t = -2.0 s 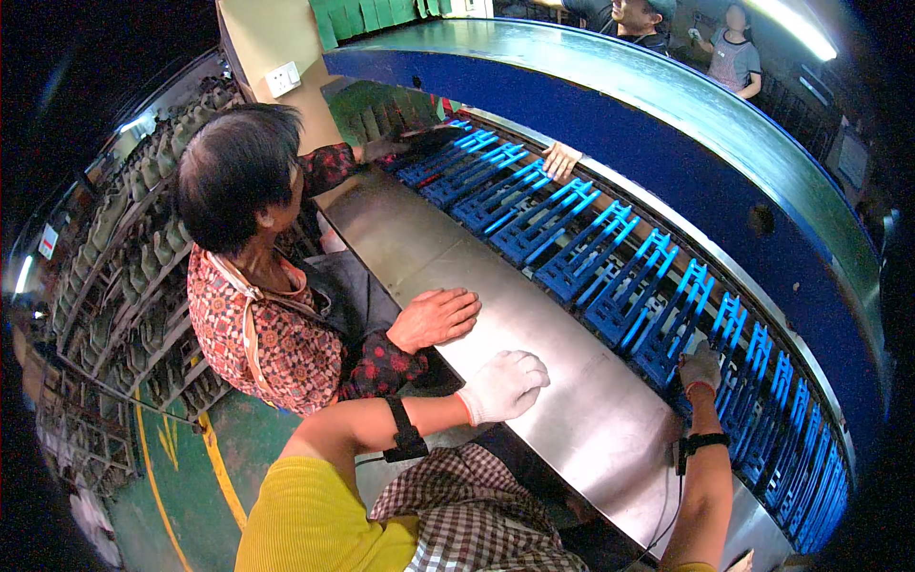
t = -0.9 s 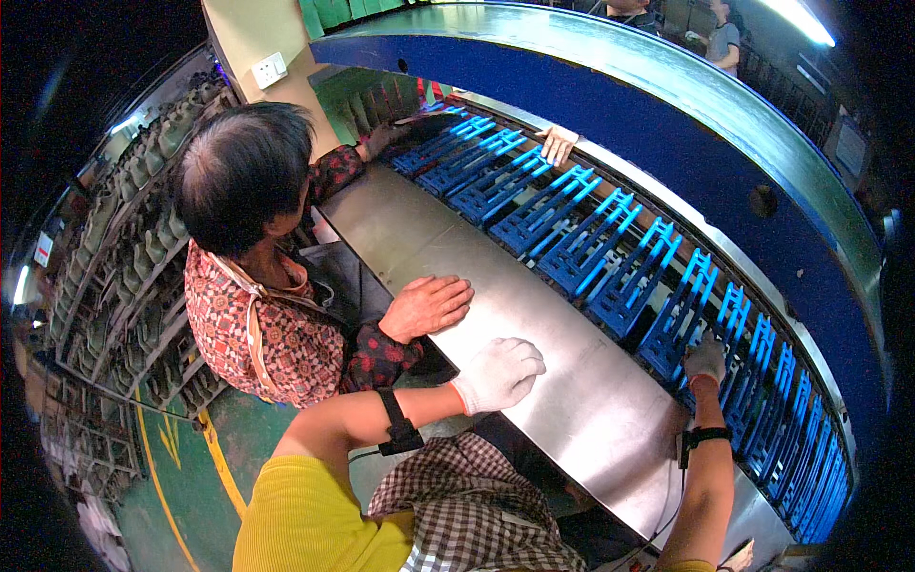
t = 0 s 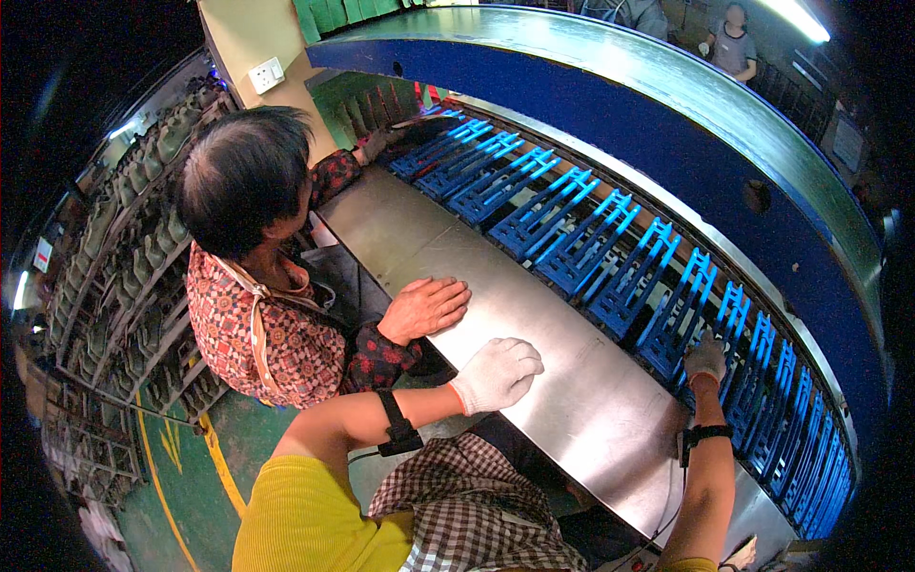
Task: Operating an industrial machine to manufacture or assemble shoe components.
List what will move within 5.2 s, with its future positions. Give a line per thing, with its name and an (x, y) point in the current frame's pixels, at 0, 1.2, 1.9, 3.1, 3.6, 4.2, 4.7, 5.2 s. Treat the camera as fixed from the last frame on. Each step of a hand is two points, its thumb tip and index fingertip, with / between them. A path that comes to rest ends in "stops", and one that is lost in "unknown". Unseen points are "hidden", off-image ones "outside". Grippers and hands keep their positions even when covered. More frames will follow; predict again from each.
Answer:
dirty grey glove rag: hidden hidden hidden (673, 282) (672, 279) (656, 306) (676, 279) (615, 294)
right hand: (691, 347)/(705, 336) (688, 362)/(699, 340) (690, 355)/(696, 354) (662, 278)/(676, 280) (671, 269)/(685, 273) (659, 300)/(674, 305) (674, 274)/(685, 277) (614, 289)/(627, 293)

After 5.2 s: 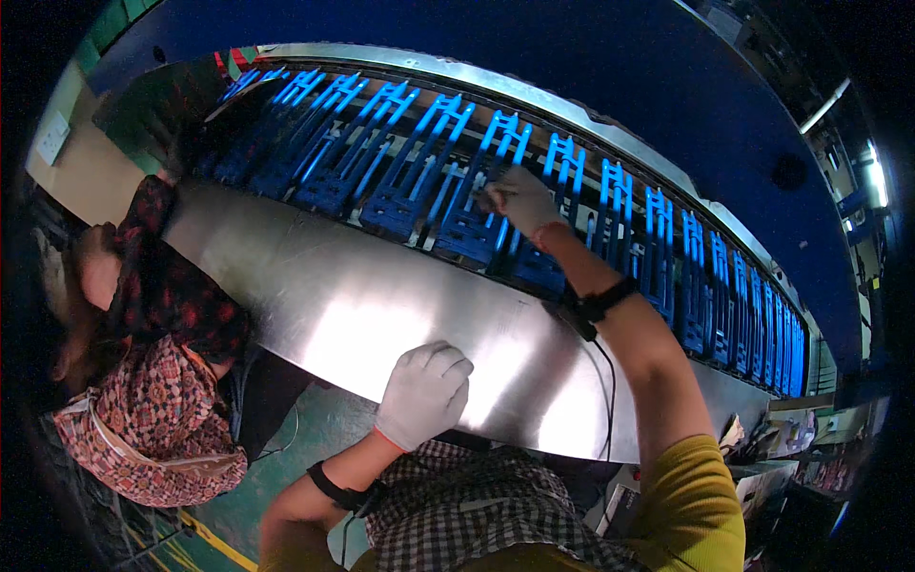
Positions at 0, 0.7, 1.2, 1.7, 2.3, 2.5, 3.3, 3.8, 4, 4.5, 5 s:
dirty grey glove rag: (489, 197) (481, 192) (493, 164) (467, 207) (475, 126) (464, 162) (446, 195) (344, 198) (387, 197) (362, 200) (592, 254)
left hand: (463, 383)/(471, 366) (462, 393)/(469, 375) (456, 393)/(464, 371) (444, 365)/(453, 344) (433, 372)/(443, 345) (431, 374)/(438, 349) (428, 347)/(432, 331) (423, 356)/(427, 341) (424, 364)/(427, 346) (414, 357)/(421, 343) (417, 330)/(424, 320)
right hand: (486, 191)/(502, 192) (477, 188)/(493, 178) (486, 164)/(499, 159) (463, 207)/(478, 211) (468, 116)/(486, 114) (458, 158)/(474, 152) (447, 195)/(455, 191) (347, 189)/(349, 181) (397, 223)/(388, 210) (359, 215)/(364, 194) (595, 262)/(593, 266)

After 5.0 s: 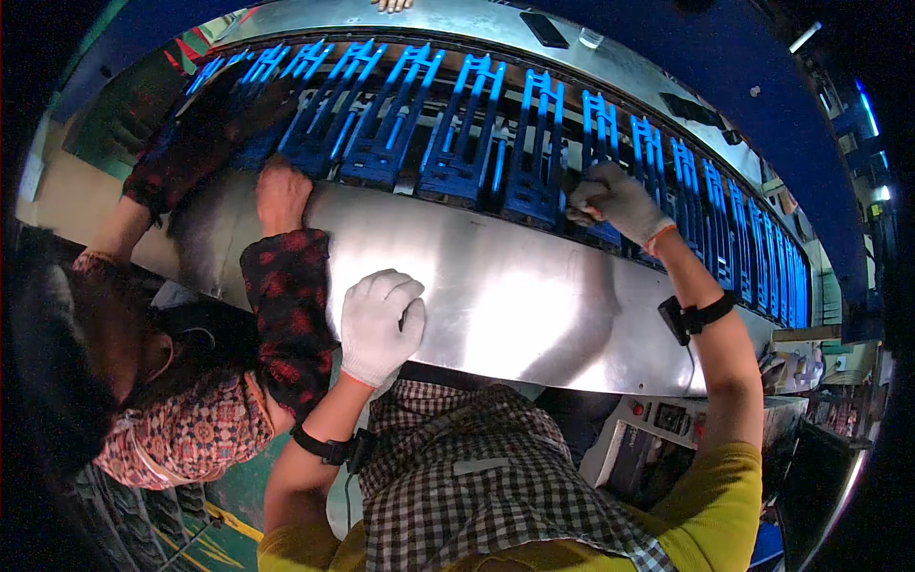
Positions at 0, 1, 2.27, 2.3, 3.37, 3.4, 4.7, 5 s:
dirty grey glove rag: (579, 197) (623, 225) (680, 256) (691, 249) (660, 247) (662, 242) (580, 231) (535, 207)
left hand: (413, 302)/(417, 293) (418, 304)/(421, 295) (422, 320)/(428, 307) (422, 320)/(427, 307) (412, 320)/(417, 308) stops
right hand: (582, 205)/(581, 209) (617, 227)/(615, 221) (671, 245)/(676, 237) (688, 247)/(694, 243) (657, 238)/(669, 238) (658, 234)/(672, 235) (573, 241)/(583, 245) (534, 222)/(534, 217)

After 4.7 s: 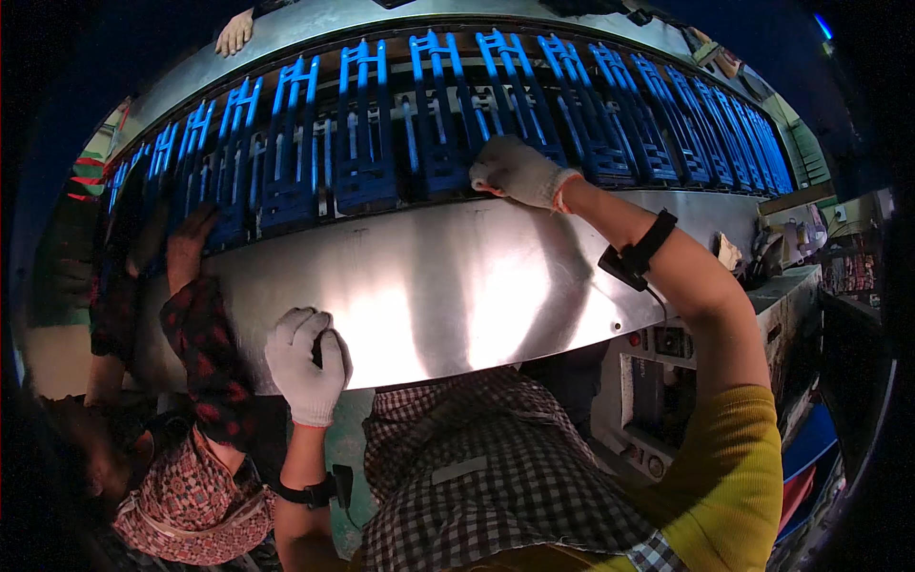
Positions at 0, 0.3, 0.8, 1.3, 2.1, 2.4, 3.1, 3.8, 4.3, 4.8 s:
dirty grey glove rag: (483, 172) (419, 165) (459, 149) (439, 177) (401, 188) (441, 266) (521, 332) (562, 373) stops
white glove with orange cuff: hidden hidden (492, 129) (466, 175) (414, 194) (468, 240) (507, 302) (520, 328) (536, 354) (520, 384)
left hand: (325, 335)/(323, 321) (324, 336)/(323, 322) (318, 331)/(317, 318) (318, 331)/(316, 319) (315, 327)/(314, 318) (334, 327)/(329, 309) (494, 319)/(480, 275) (485, 321)/(492, 307) (504, 370)/(522, 326) (495, 397)/(511, 381)
right hand: (482, 185)/(497, 185) (428, 184)/(428, 180) (478, 141)/(461, 122) (464, 168)/(468, 155) (418, 173)/(435, 174) (480, 246)/(477, 218) (524, 297)/(515, 279) (574, 295)/(546, 294) (588, 317)/(550, 315) (544, 384)/(521, 370)

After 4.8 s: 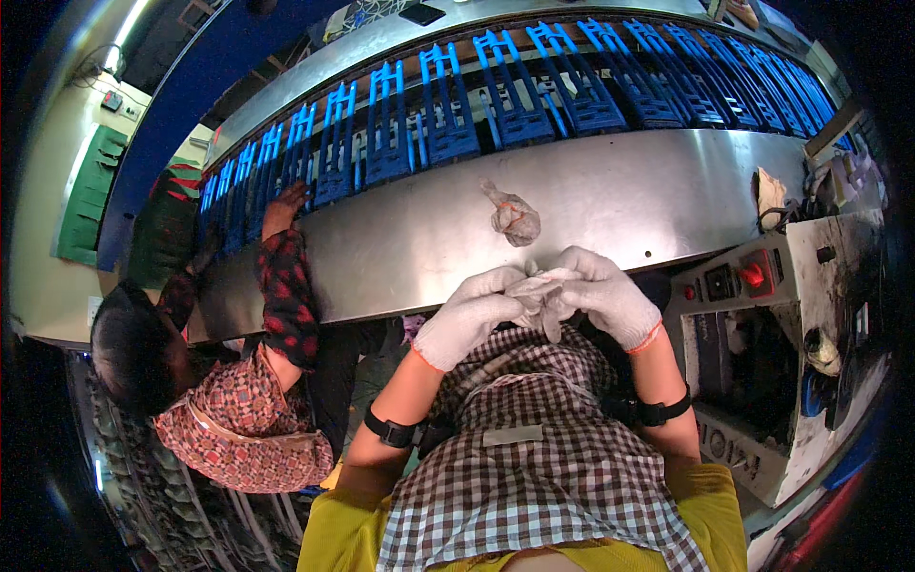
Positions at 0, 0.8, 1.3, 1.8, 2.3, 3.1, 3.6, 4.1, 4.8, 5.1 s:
dirty grey glove rag: (513, 216) (513, 216) (513, 216) (493, 197) (522, 201) (505, 193) (445, 118) (409, 73) (404, 70) (407, 83)
white glove with orange cuff: (540, 295) (523, 209) (509, 200) (511, 197) (572, 201) (562, 201) hidden hidden hidden hidden
left hand: (516, 306)/(535, 296) (515, 218)/(503, 204) (504, 209)/(496, 205) (516, 203)/(513, 188) (535, 244)/(515, 221) (527, 258)/(518, 235) (365, 273)/(359, 261) (357, 282)/(354, 270) (359, 278)/(352, 263) (365, 279)/(357, 264)
right hand: (558, 288)/(543, 283) (544, 234)/(555, 224) (521, 212)/(517, 200) (521, 219)/(524, 186) (545, 208)/(550, 161) (541, 217)/(557, 190) (496, 124)/(503, 111) (433, 77)/(443, 69) (434, 78)/(452, 74) (448, 105)/(461, 100)

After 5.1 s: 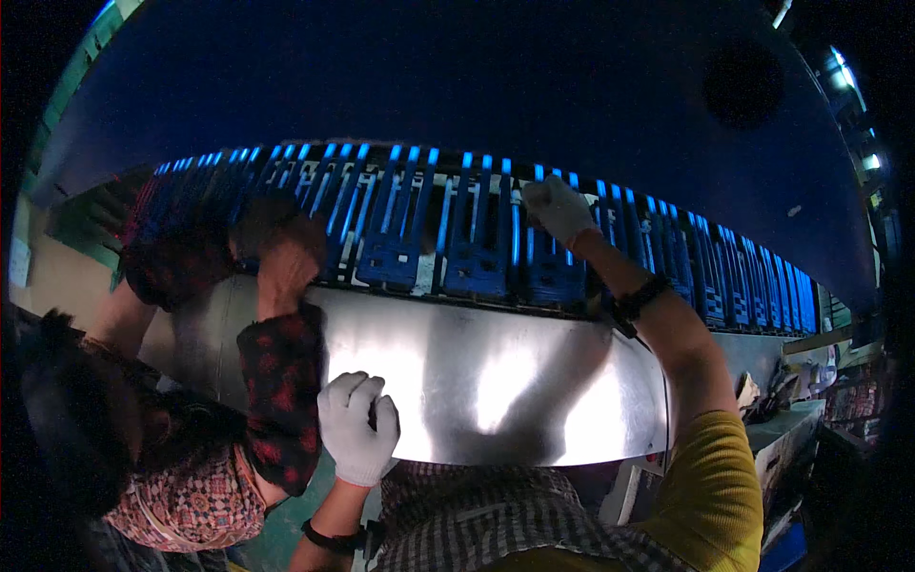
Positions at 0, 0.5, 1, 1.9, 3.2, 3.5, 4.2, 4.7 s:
dirty grey glove rag: (533, 196) hidden hidden (520, 159) (524, 216) hidden hidden hidden
left hand: (381, 400)/(378, 384) (376, 398)/(374, 383) (377, 398)/(375, 379) (378, 404)/(376, 383) (380, 400)/(377, 387) (389, 393)/(387, 381) (389, 390)/(388, 375) (395, 383)/(396, 371)
right hand: (518, 204)/(528, 200) (508, 164)/(518, 160) (515, 168)/(518, 163) (530, 173)/(530, 171) (526, 224)/(528, 223) (531, 220)/(533, 217) (537, 184)/(544, 182) (532, 166)/(539, 165)

